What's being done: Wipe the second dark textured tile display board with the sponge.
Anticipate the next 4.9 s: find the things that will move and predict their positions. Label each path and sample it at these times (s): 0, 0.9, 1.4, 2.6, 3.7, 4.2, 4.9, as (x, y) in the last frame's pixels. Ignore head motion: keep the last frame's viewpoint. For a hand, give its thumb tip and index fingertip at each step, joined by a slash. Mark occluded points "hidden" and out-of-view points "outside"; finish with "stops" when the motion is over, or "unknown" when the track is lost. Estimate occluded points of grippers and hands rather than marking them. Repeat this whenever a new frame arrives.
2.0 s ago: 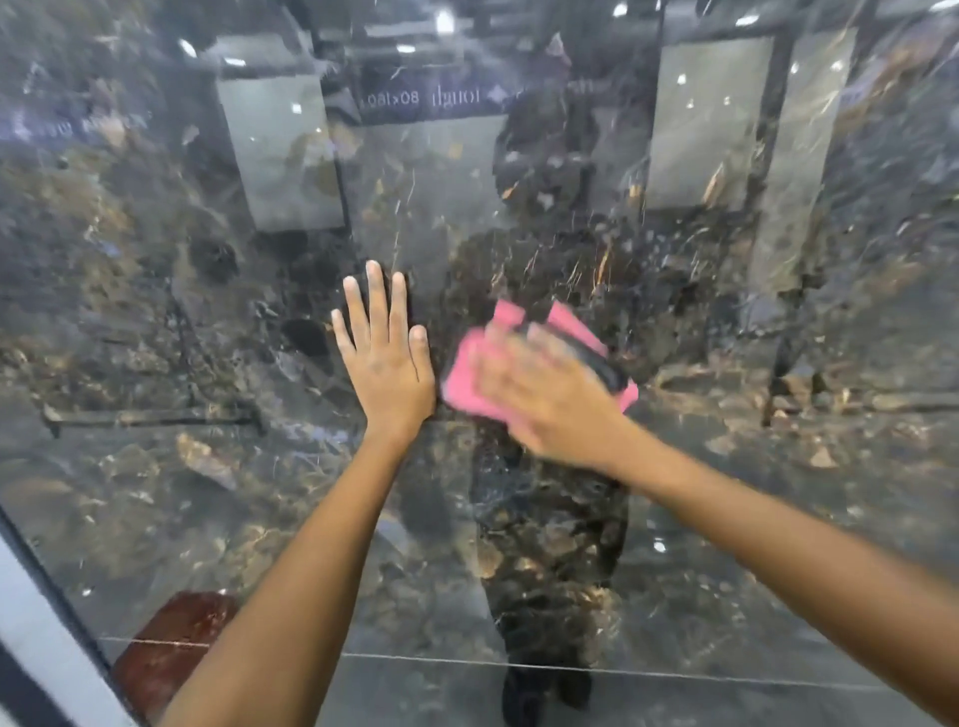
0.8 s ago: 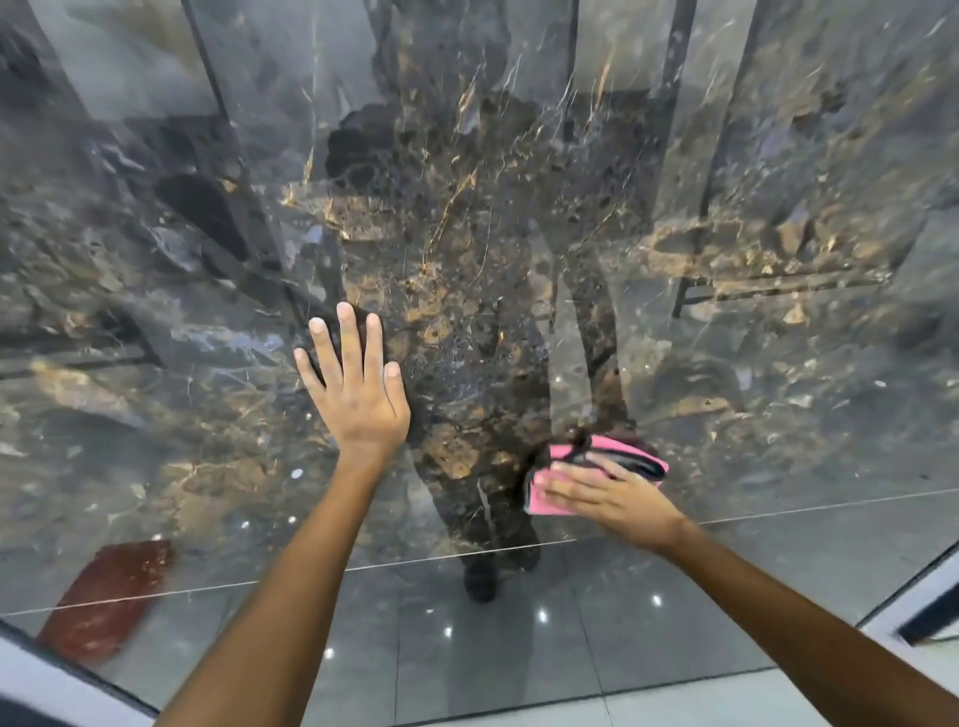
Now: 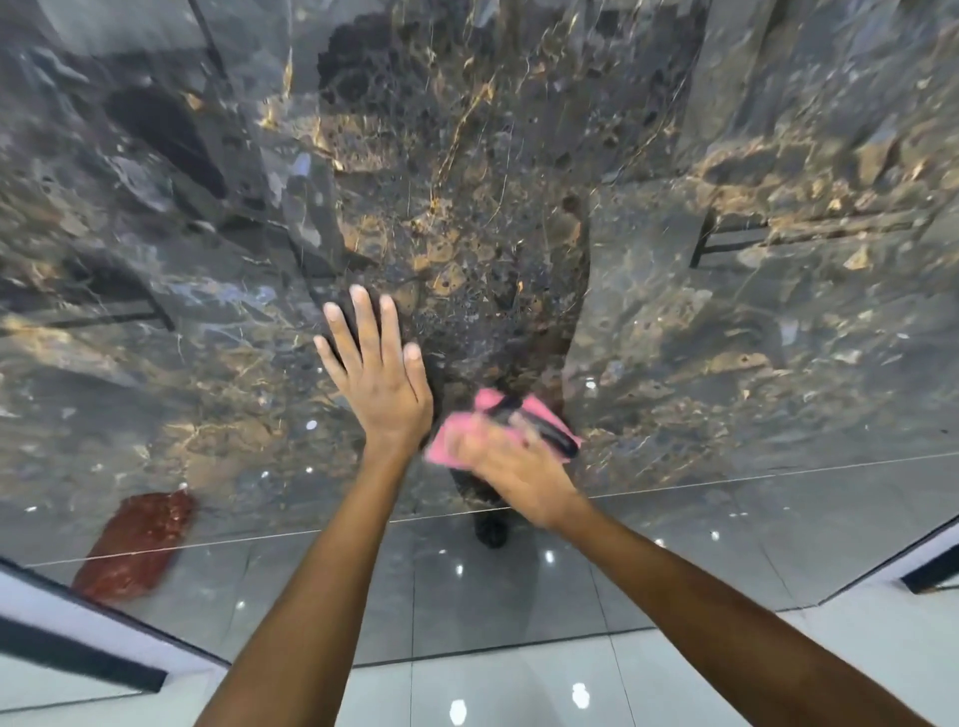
pink cleaning cloth with black trim: (502, 430) (594, 493) (644, 397) (847, 58) outside (822, 53) outside
left hand: (404, 340)/(373, 288) (429, 413)/(413, 378) (431, 413)/(420, 370) (557, 131)/(532, 53) outside outside (614, 176)/(574, 107)
right hand: (482, 461)/(447, 438) (569, 516)/(515, 509) (628, 426)/(593, 405) (756, 118)/outside outside (775, 136)/(702, 96) (912, 138)/(942, 46)

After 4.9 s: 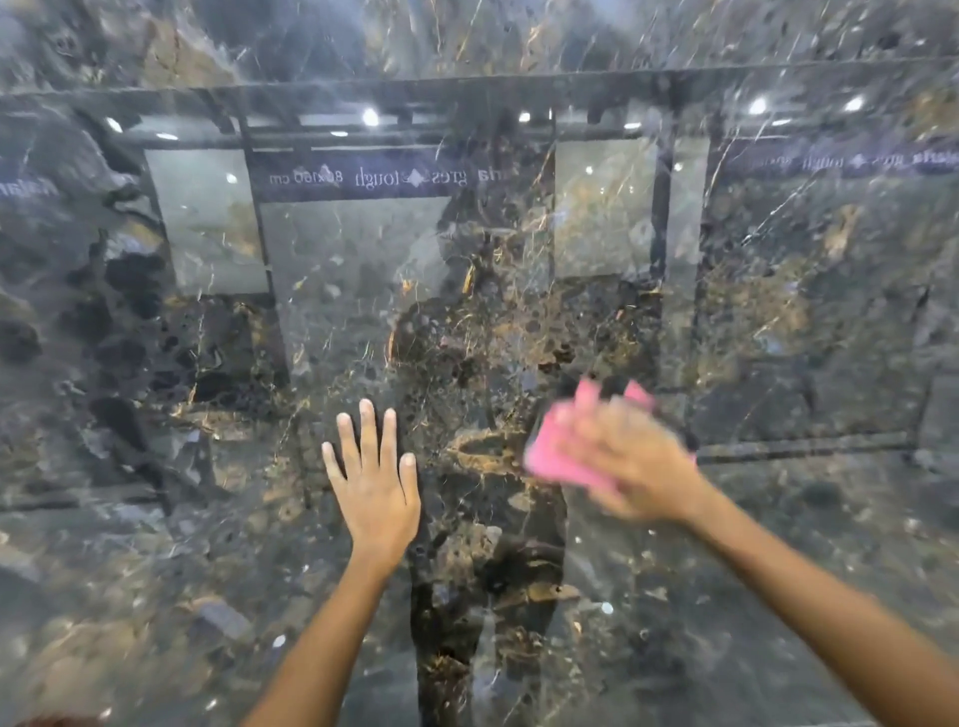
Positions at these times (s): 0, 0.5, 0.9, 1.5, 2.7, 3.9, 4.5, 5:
pink cleaning cloth with black trim: (604, 439) (555, 571) (597, 602) (546, 663) (525, 669) (670, 691) (704, 585) (705, 464)
left hand: (401, 445)/(378, 405) (402, 452)/(381, 410) (401, 453)/(381, 410) (398, 454)/(381, 412) (424, 602)/(415, 562) (540, 579)/(526, 538) (553, 556)/(528, 526) (542, 401)/(510, 362)
right hand: (590, 432)/(560, 391) (546, 579)/(493, 579) (586, 629)/(537, 596) (557, 692)/(512, 691) (521, 688)/(471, 665) (673, 702)/(614, 695) (699, 607)/(647, 593) (692, 479)/(655, 447)

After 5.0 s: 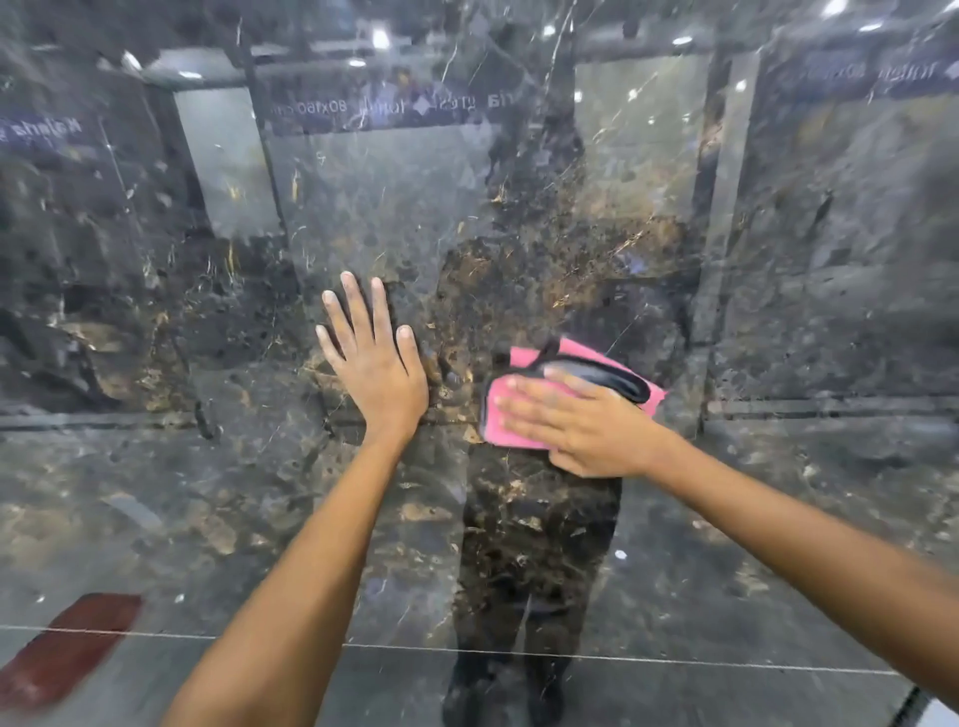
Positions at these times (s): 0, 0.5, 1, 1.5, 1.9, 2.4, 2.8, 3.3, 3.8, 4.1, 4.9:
pink cleaning cloth with black trim: (569, 396) (554, 348) (564, 234) (540, 260) (714, 101) outside (740, 141) (679, 307) (634, 359) (518, 298) (626, 443)
left hand: (395, 323)/(364, 282) (390, 300)/(370, 261) (380, 180)/(350, 124) (380, 182)/(355, 125) (485, 179)/(457, 118) (485, 187)/(457, 123) (484, 184)/(456, 123) (438, 374)/(411, 330) (438, 382)/(415, 337) (437, 385)/(416, 340) (437, 389)/(420, 347)
right hand: (560, 411)/(513, 375) (539, 387)/(490, 359) (550, 257)/(510, 210) (513, 315)/(467, 272) (669, 127)/(669, 29) (662, 30)/outside (700, 173)/(683, 97) (643, 327)/(625, 267) (612, 360)/(578, 314) (499, 342)/(451, 290) (603, 454)/(567, 425)

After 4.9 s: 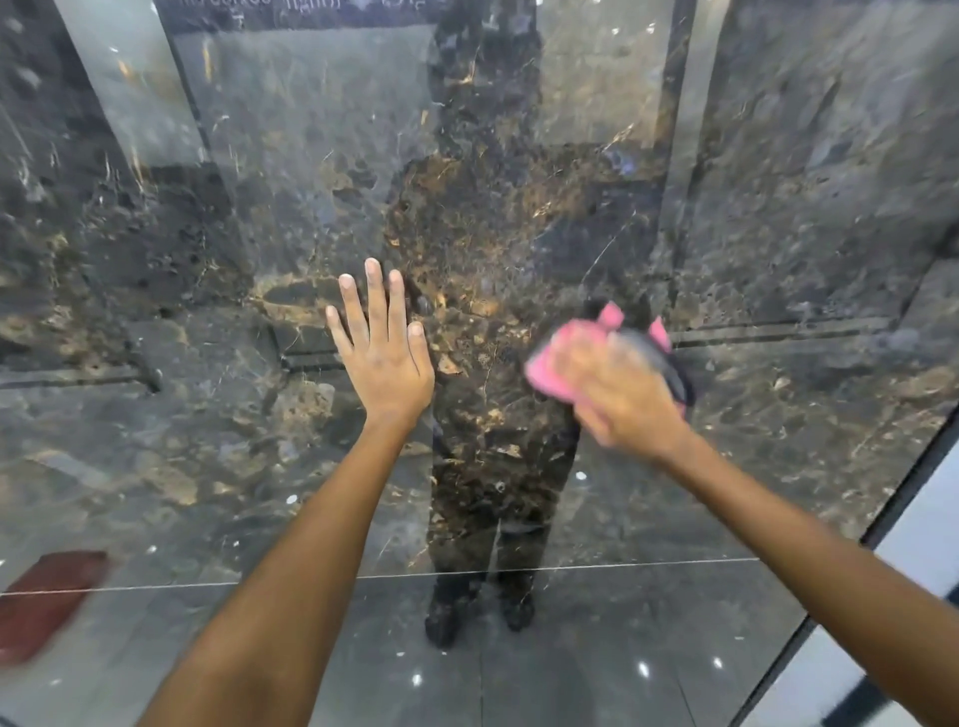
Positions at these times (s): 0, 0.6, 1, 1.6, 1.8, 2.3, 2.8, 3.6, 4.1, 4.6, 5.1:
pink cleaning cloth with black trim: (608, 364) (609, 371) (610, 494) (566, 485) (626, 444) (511, 568) (545, 523) (721, 392) (766, 334) (891, 148) (953, 1)
left hand: (406, 316)/(384, 270) (436, 403)/(416, 361) (430, 434)/(418, 394) (431, 440)/(423, 401) (430, 444)/(422, 405) (432, 450)/(425, 414) (433, 451)/(425, 413) (531, 410)/(513, 370) (555, 363)/(541, 328) (598, 142)/(571, 76) (609, 105)/(581, 57)
right hand: (584, 378)/(548, 348) (587, 391)/(547, 369) (607, 502)/(554, 484) (558, 488)/(515, 472) (591, 446)/(596, 402) (519, 587)/(493, 594) (535, 541)/(488, 534) (678, 422)/(661, 375) (730, 333)/(725, 270) (834, 161)/(839, 80) (902, 7)/outside

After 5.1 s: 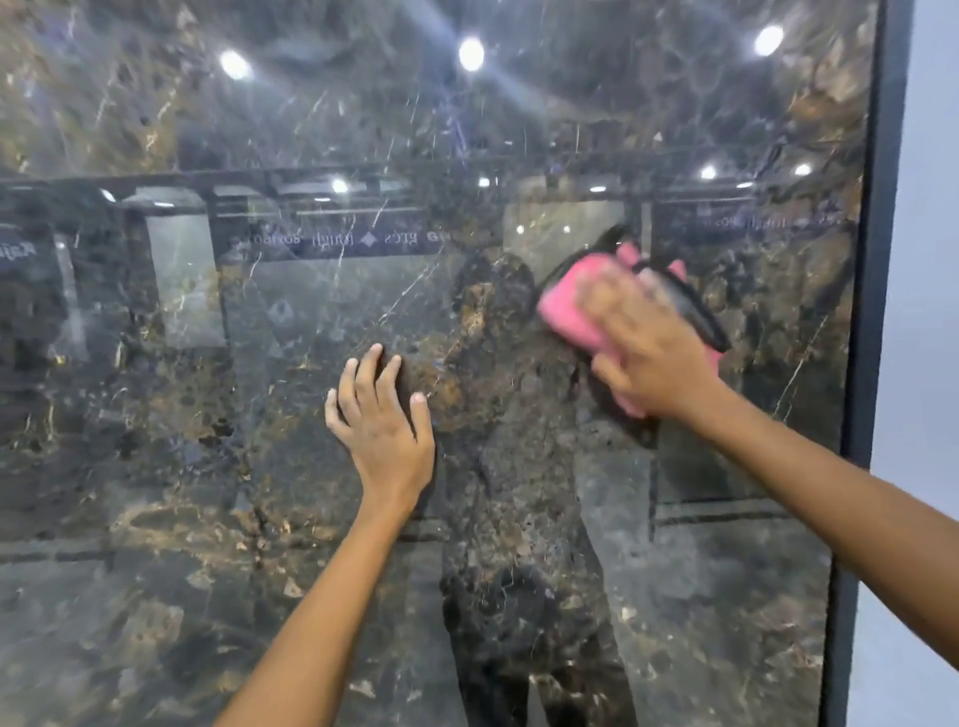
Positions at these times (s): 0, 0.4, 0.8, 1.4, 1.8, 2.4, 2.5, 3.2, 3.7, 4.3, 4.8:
pink cleaning cloth with black trim: (632, 324) (600, 323) (550, 290) (596, 408) (637, 271) (653, 485) (647, 592) (599, 525) (610, 543) (572, 536) (638, 578)
left hand: (411, 381)/(392, 348) (408, 274)/(382, 225) (407, 279)/(381, 228) (450, 303)/(422, 261) (468, 330)/(437, 284) (467, 359)/(443, 314) (444, 418)/(422, 376) (414, 515)/(390, 473) (413, 520)/(394, 478) (415, 528)/(397, 486) (430, 561)/(406, 521)
right hand: (606, 324)/(596, 259) (588, 337)/(565, 270) (541, 356)/(496, 305) (589, 430)/(543, 379) (606, 335)/(580, 274) (624, 538)/(593, 492) (625, 621)/(581, 589) (600, 527)/(564, 489) (590, 556)/(558, 524) (554, 570)/(518, 525) (638, 593)/(595, 555)

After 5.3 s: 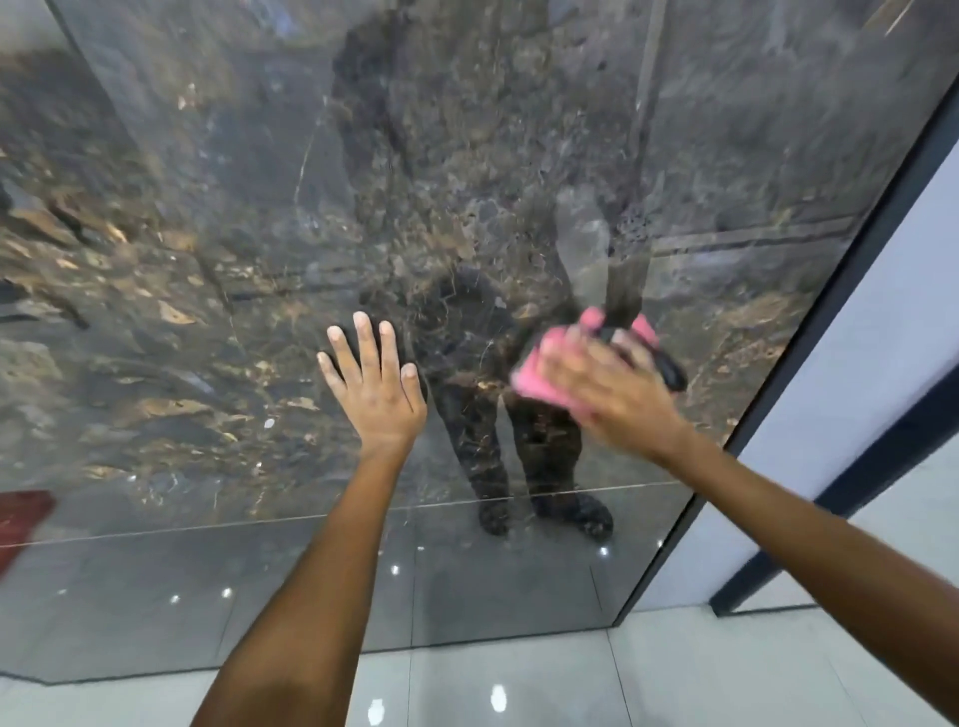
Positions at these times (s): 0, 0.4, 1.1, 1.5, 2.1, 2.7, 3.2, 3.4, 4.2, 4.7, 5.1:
pink cleaning cloth with black trim: (596, 364) (558, 465) (619, 361) (523, 463) (589, 436) (628, 357) (684, 162) (666, 251) outside outside outside
left hand: (395, 356)/(363, 310) (400, 364)/(377, 319) (415, 391)/(396, 351) (417, 402)/(406, 365) (414, 403)/(405, 366) (473, 267)/(455, 215) (482, 255)/(463, 190) (484, 250)/(465, 184) outside outside outside
right hand: (582, 381)/(537, 356) (559, 464)/(505, 460) (589, 390)/(568, 360) (519, 477)/(465, 469) (586, 465)/(540, 453) (606, 397)/(565, 363) (633, 207)/(633, 120) (633, 291)/(581, 254) (696, 3)/outside outside unknown

